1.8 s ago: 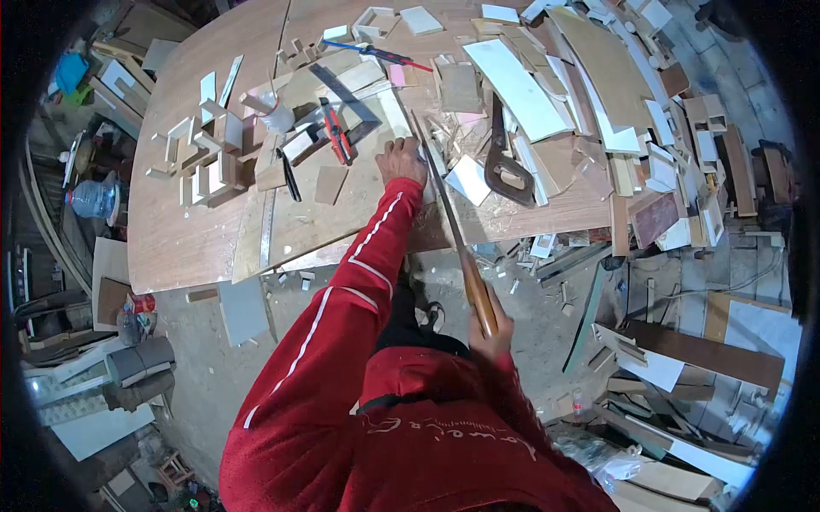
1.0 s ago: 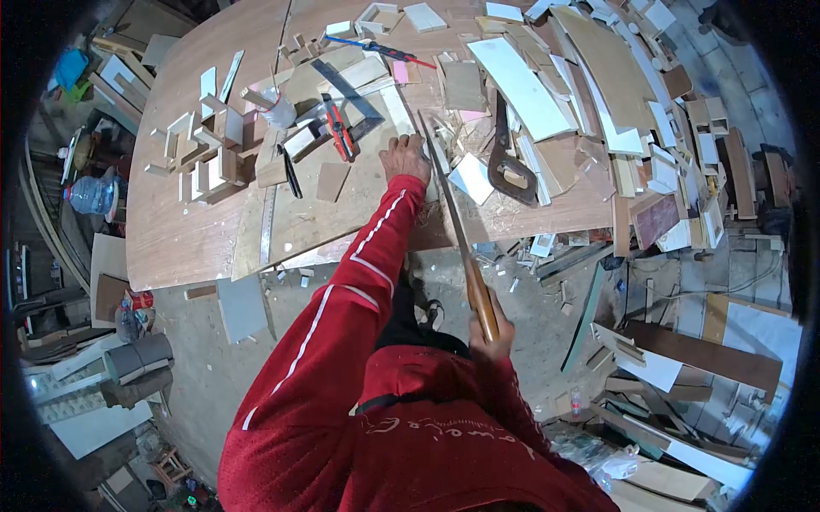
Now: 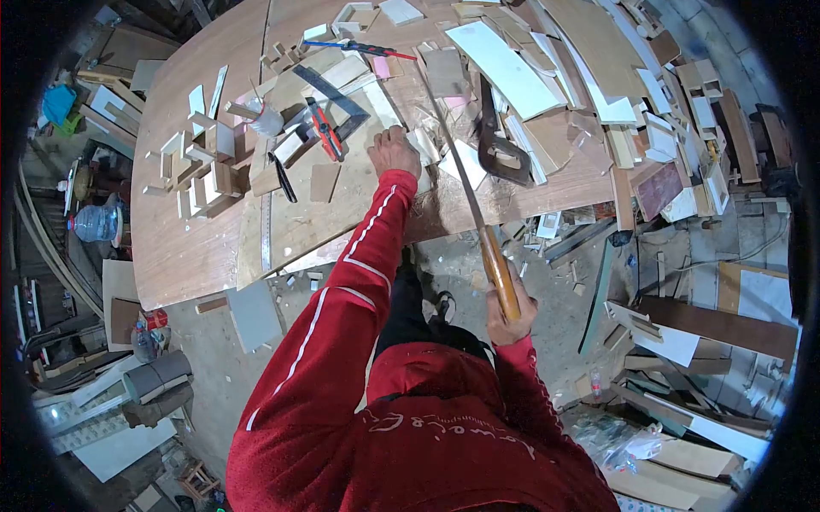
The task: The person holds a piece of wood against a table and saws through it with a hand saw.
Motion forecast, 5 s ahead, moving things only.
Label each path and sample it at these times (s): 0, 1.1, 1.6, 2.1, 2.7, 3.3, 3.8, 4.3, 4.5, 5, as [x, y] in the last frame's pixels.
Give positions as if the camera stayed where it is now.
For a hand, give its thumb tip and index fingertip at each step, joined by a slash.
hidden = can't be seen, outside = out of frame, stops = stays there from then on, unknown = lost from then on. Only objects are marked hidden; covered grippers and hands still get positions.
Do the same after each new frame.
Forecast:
hand saw with long wooden handle: [473, 205] [450, 207] [445, 206] [456, 228] [440, 184] [449, 214] [459, 232] [450, 211] [440, 188] [455, 226]
right hand: [496, 290]/[511, 261] [478, 281]/[485, 250] [471, 281]/[479, 247] [478, 299]/[490, 269] [465, 262]/[476, 230] [473, 289]/[478, 259] [482, 307]/[488, 282] [474, 290]/[482, 259] [465, 262]/[472, 234] [477, 297]/[486, 270]

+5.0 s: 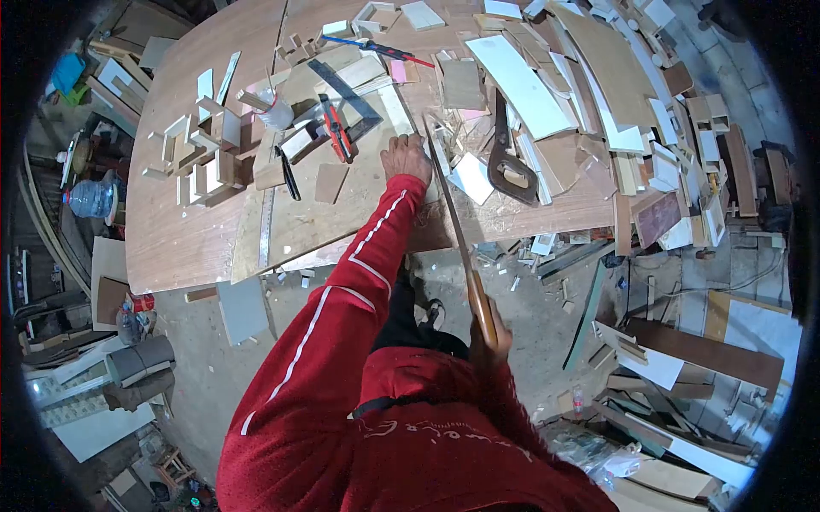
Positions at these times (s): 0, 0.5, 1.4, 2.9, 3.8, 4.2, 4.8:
hand saw with long wooden handle: [460, 239] [456, 233] [446, 191] [465, 272] [474, 261] [469, 257] [478, 244]
right hand: [476, 311]/[487, 286] [470, 309]/[485, 280] [462, 264]/[471, 238] [477, 358]/[486, 341] [489, 345]/[501, 324] [489, 338]/[497, 317] [487, 325]/[503, 298]

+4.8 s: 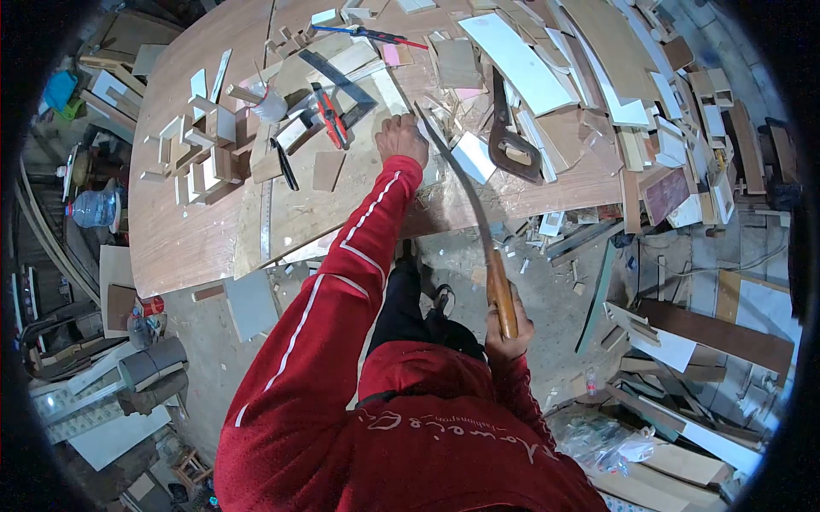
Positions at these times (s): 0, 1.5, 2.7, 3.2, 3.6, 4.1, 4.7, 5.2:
hand saw with long wooden handle: [482, 224] [512, 253] [509, 247] [509, 247] [505, 237] [491, 227] [467, 220] [468, 226]
small white wood piece: [427, 160] [427, 156] [421, 176] [422, 174] [421, 162] stops
left hand: [415, 134]/[413, 122] [421, 131]/[416, 121] [424, 204]/[427, 184] [420, 199]/[426, 184] [410, 156]/[414, 142] [405, 125]/[400, 125] [410, 129]/[407, 126] [412, 131]/[406, 126]
right hand: [495, 308]/[510, 279] [519, 348]/[538, 326] [519, 339]/[535, 315] [520, 339]/[534, 314] [519, 330]/[535, 306] [511, 325]/[524, 298] [493, 309]/[509, 279] [494, 311]/[505, 285]

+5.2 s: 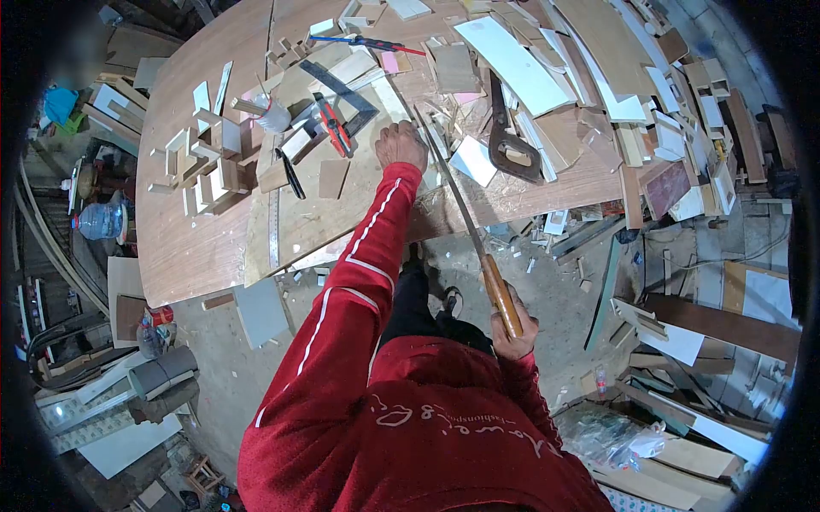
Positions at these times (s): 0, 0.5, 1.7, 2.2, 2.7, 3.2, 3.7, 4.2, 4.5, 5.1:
hand saw with long wooden handle: [471, 228] [465, 211] [468, 226] [452, 188] [456, 198] [462, 214] [457, 201] [451, 182] [450, 187] [463, 215]
right hand: [499, 310]/[509, 285] [490, 290]/[503, 257] [489, 298]/[496, 273] [477, 264]/[483, 238] [480, 280]/[489, 253] [485, 291]/[494, 266] [479, 279]/[490, 251] [469, 256]/[481, 228] [473, 265]/[483, 235] [488, 293]/[495, 273]

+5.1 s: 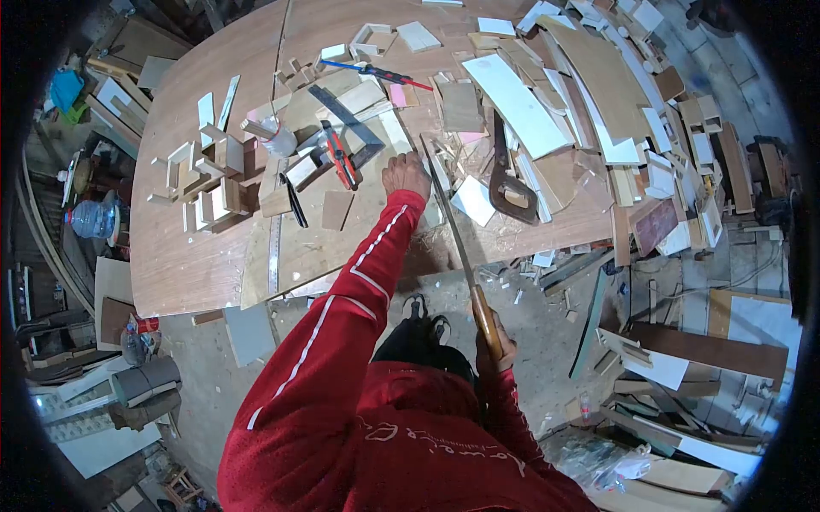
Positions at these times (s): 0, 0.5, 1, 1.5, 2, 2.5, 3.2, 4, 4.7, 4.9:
hand saw with long wooden handle: [463, 253] [461, 274] [473, 287] [484, 287] [499, 319] [496, 327] [483, 282] [470, 267] stops
small white wood piece: [428, 201] [429, 200] [427, 196] [420, 175] [434, 201] [436, 200] [433, 189] stops
left hand: [416, 167]/[416, 162] [418, 170]/[417, 163] [416, 170]/[415, 163] [414, 171]/[413, 163] [423, 210]/[430, 197] [427, 222]/[424, 201] [422, 190]/[420, 175] [416, 177]/[414, 168] [415, 181]/[417, 171] [419, 181]/[420, 172]
right hand: [483, 328]/[490, 310] [474, 353]/[484, 331] [489, 366]/[501, 339] [503, 366]/[511, 343] [523, 403]/[530, 385] [518, 409]/[526, 391] [501, 365]/[516, 344] [490, 343]/[502, 319] [488, 353]/[501, 328] [487, 346]/[500, 319]

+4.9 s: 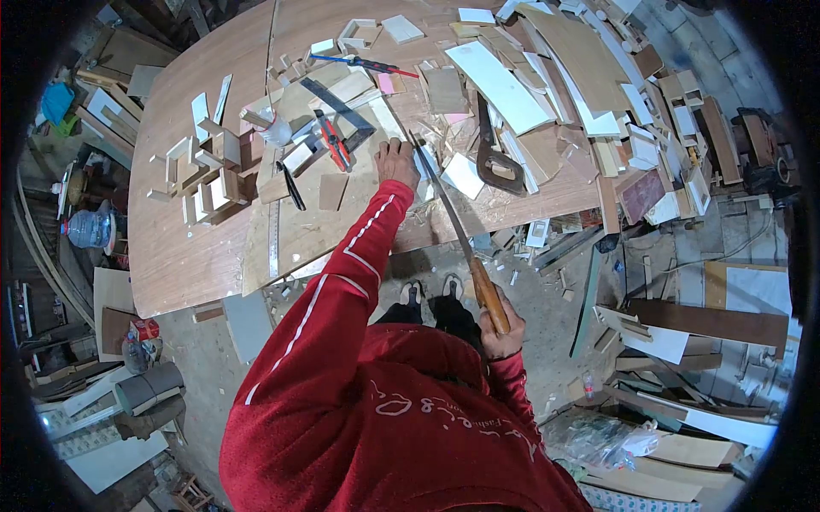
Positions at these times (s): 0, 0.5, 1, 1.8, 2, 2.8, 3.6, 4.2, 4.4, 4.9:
hand saw with long wooden handle: [463, 238] [454, 239] [460, 242] [452, 230] [451, 220] [458, 244] [449, 216] [460, 242] [448, 218] [459, 248]
right hand: [486, 309]/[496, 281] [475, 319]/[488, 286] [482, 313]/[492, 286] [475, 307]/[482, 273] [475, 301]/[485, 269] [476, 315]/[486, 284] [473, 294]/[481, 260] [484, 317]/[488, 288] [474, 291]/[479, 257] [482, 320]/[486, 292]

